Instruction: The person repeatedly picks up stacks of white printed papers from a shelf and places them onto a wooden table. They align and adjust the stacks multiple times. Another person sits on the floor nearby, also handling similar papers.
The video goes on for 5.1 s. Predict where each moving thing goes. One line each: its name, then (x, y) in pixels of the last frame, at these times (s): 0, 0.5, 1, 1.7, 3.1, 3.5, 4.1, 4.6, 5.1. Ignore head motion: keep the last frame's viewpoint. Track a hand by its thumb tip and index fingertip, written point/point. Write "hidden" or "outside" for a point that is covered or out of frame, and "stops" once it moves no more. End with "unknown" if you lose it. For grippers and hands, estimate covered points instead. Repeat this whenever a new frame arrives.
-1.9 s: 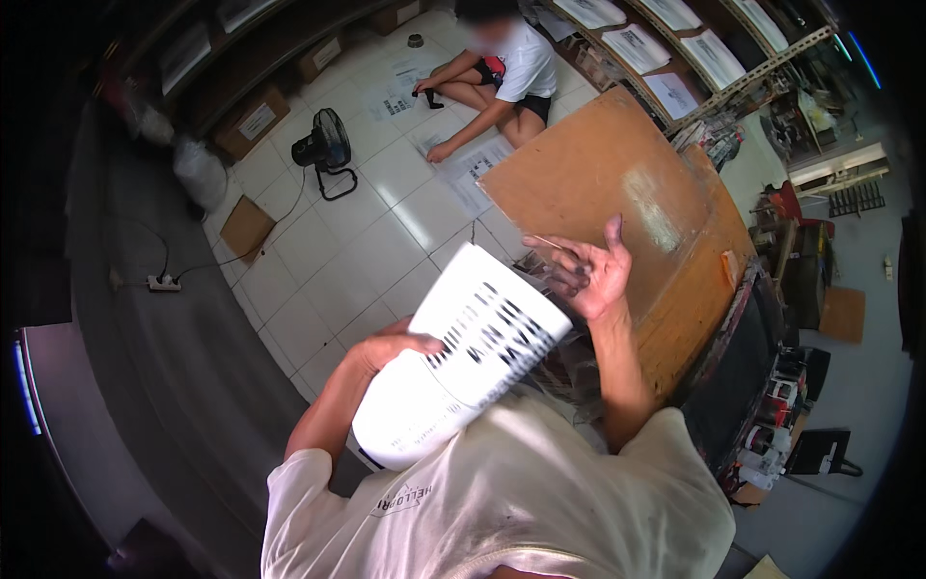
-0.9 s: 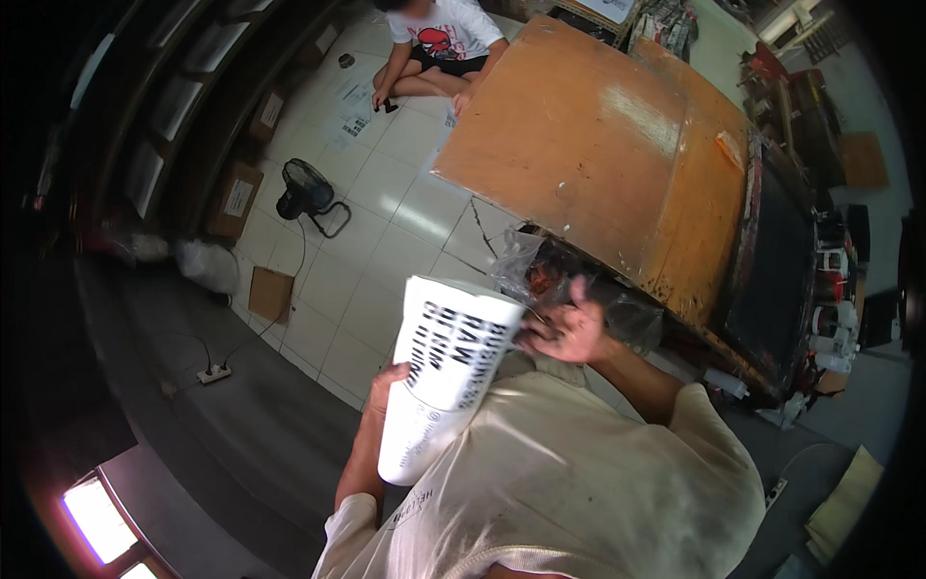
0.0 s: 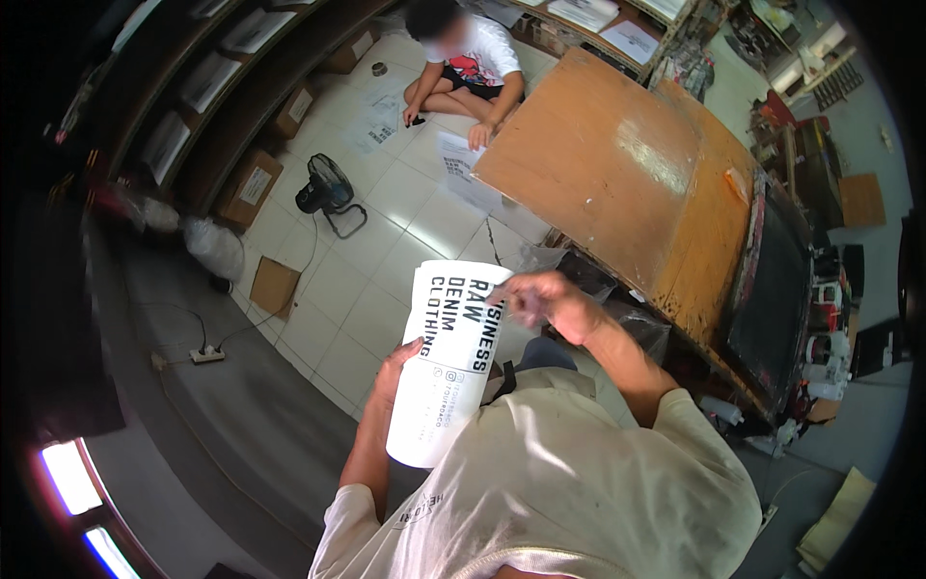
rolled bundle of white printed sheets: (446, 362) (377, 335) (348, 352) (410, 319) (408, 295) (429, 293) (392, 374) (341, 399) (341, 399)
thin rubber band: (456, 368) (405, 344) (363, 360) (387, 328) hidden (394, 295) (360, 377) hidden hidden
left hand: (422, 342)/(446, 337) (358, 359)/(381, 334) (346, 369)/(361, 342) (344, 324)/(366, 310) (354, 287)/(324, 298) (386, 291)/(376, 309) (354, 375)/(351, 384) (359, 390)/(358, 386) (251, 238)/(272, 229)
right hand: (523, 308)/(500, 306) (400, 425)/(391, 390) (373, 461)/(373, 420) (430, 320)/(423, 303) (414, 267)/(405, 286) (399, 270)/(399, 289) (362, 366)/(368, 362) (385, 368)/(393, 353) (451, 306)/(455, 292)

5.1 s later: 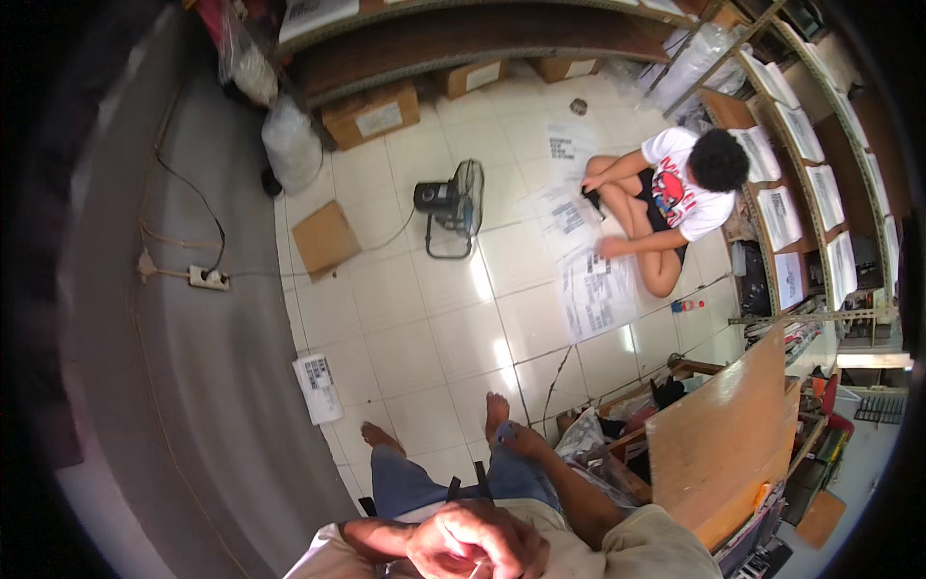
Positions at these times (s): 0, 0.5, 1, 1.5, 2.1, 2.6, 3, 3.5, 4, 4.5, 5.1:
stack of white printed sheets: hidden outside outside outside outside outside outside (898, 291) hidden (822, 538) (769, 512)
right hand: (499, 440)/(508, 421) (527, 391)/(533, 388) (538, 52)/(552, 36) outside outside unknown

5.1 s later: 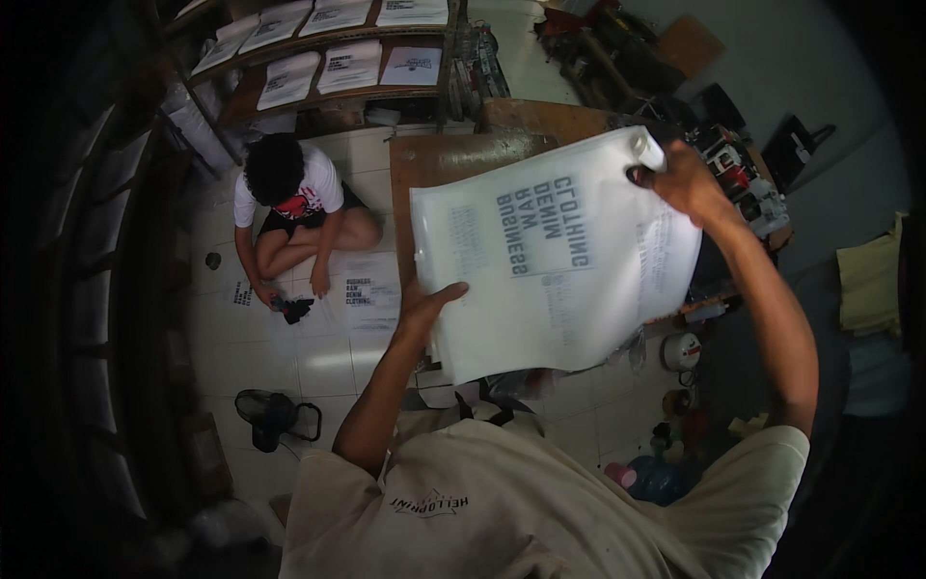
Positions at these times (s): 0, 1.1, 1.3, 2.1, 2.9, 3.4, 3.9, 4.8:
stack of white printed sheets: (550, 258) (506, 242) (511, 239) (504, 224) (492, 277) (490, 278) (506, 259) (485, 279)
left hand: (467, 289)/(444, 266) (428, 273)/(400, 256) (452, 291)/(409, 257) (409, 228)/(401, 208) (383, 262)/(377, 254) (451, 68)/(447, 52) (393, 160)/(385, 151) (418, 269)/(378, 261)
right hand: (637, 175)/(652, 164) (602, 249)/(604, 236) (615, 258)/(619, 242) (589, 231)/(594, 224) (569, 264)/(570, 259) (562, 263)/(561, 259) (553, 260)/(550, 255) (561, 262)/(560, 256)

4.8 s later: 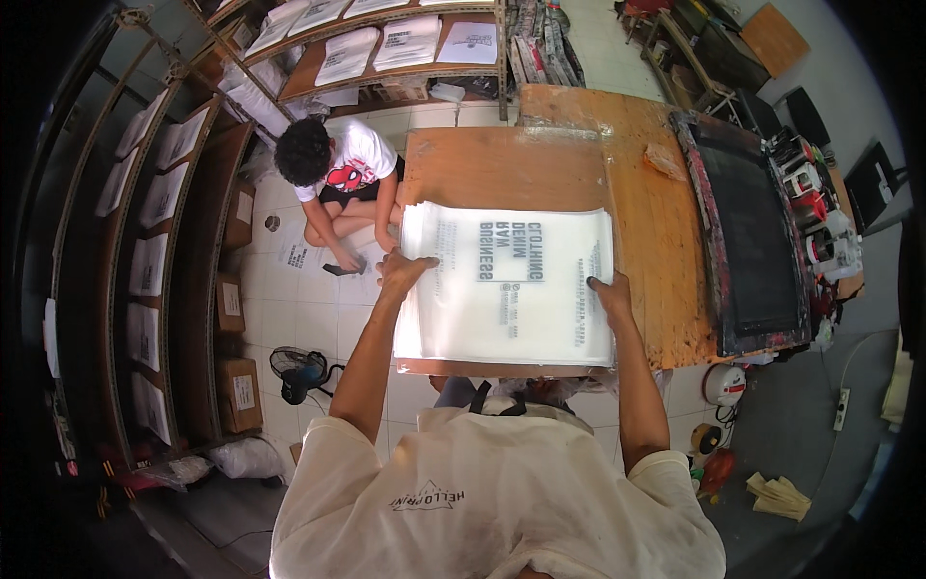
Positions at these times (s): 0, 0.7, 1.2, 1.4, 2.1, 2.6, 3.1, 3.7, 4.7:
stack of white printed sheets: (503, 285) (480, 285) (495, 242) (501, 249) (481, 254) (493, 234) (479, 186) (479, 188) (510, 189)
left hand: (436, 265)/(403, 250) (437, 259)/(437, 245) (479, 278)/(450, 241) (500, 300)/(457, 254) (504, 296)/(447, 255) (477, 266)/(425, 239) (431, 174)/(400, 160) (440, 184)/(403, 152) (431, 180)/(400, 140)
right hand: (591, 281)/(593, 272) (530, 280)/(565, 257) (515, 283)/(531, 270) (504, 324)/(528, 261) (457, 274)/(467, 183) (519, 285)/(539, 267) (523, 181)/(530, 180) (480, 185)/(511, 166) (545, 176)/(565, 148)

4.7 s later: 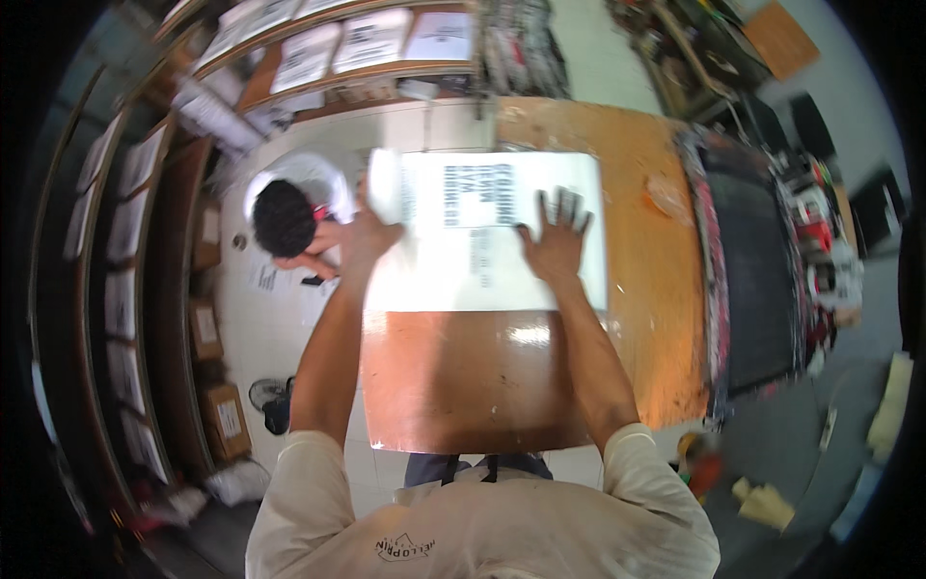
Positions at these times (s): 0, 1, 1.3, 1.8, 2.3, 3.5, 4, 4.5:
stack of white printed sheets: (485, 232) (490, 250) stops
stack of white printed sheets: (80, 218) (80, 218) (80, 218) (80, 218) (78, 224) (111, 450) outside (347, 493)
left hand: (392, 224)/(352, 180) (188, 556)/(192, 556) (106, 484)/(107, 486) (89, 356)/(87, 344) (137, 345)/(140, 342) (165, 456)/(163, 431) (173, 530)/(172, 525) unknown
right hand: (526, 219)/(551, 185) (267, 319)/(267, 295) (172, 355)/(159, 339) (92, 249)/(82, 232) (92, 231)/(90, 222) (108, 423)/(94, 415) (190, 553)/(170, 553) (478, 402)/(434, 379)

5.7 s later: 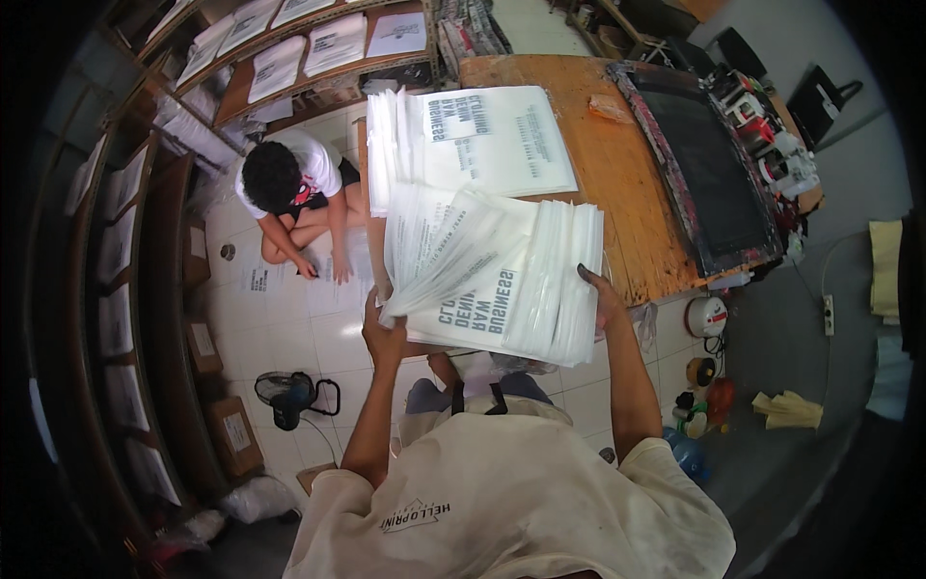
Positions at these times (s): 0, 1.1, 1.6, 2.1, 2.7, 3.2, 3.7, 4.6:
stack of white printed sheets: (492, 275) (480, 278) (484, 275) (538, 250) (536, 238) (540, 267) (531, 245) (551, 234)
left hand: (401, 312)/(378, 290) (450, 306)/(443, 289) (488, 278)/(430, 256) (537, 310)/(502, 256) (536, 309)/(482, 256) (536, 312)/(519, 284) (518, 315)/(499, 282) (500, 206)/(484, 193)
right hand: (578, 269)/(568, 270) (518, 267)/(536, 258) (496, 273)/(502, 260) (555, 328)/(576, 225) (583, 242)/(572, 142) (527, 267)/(515, 155) (591, 277)/(611, 173) (557, 275)/(543, 257)

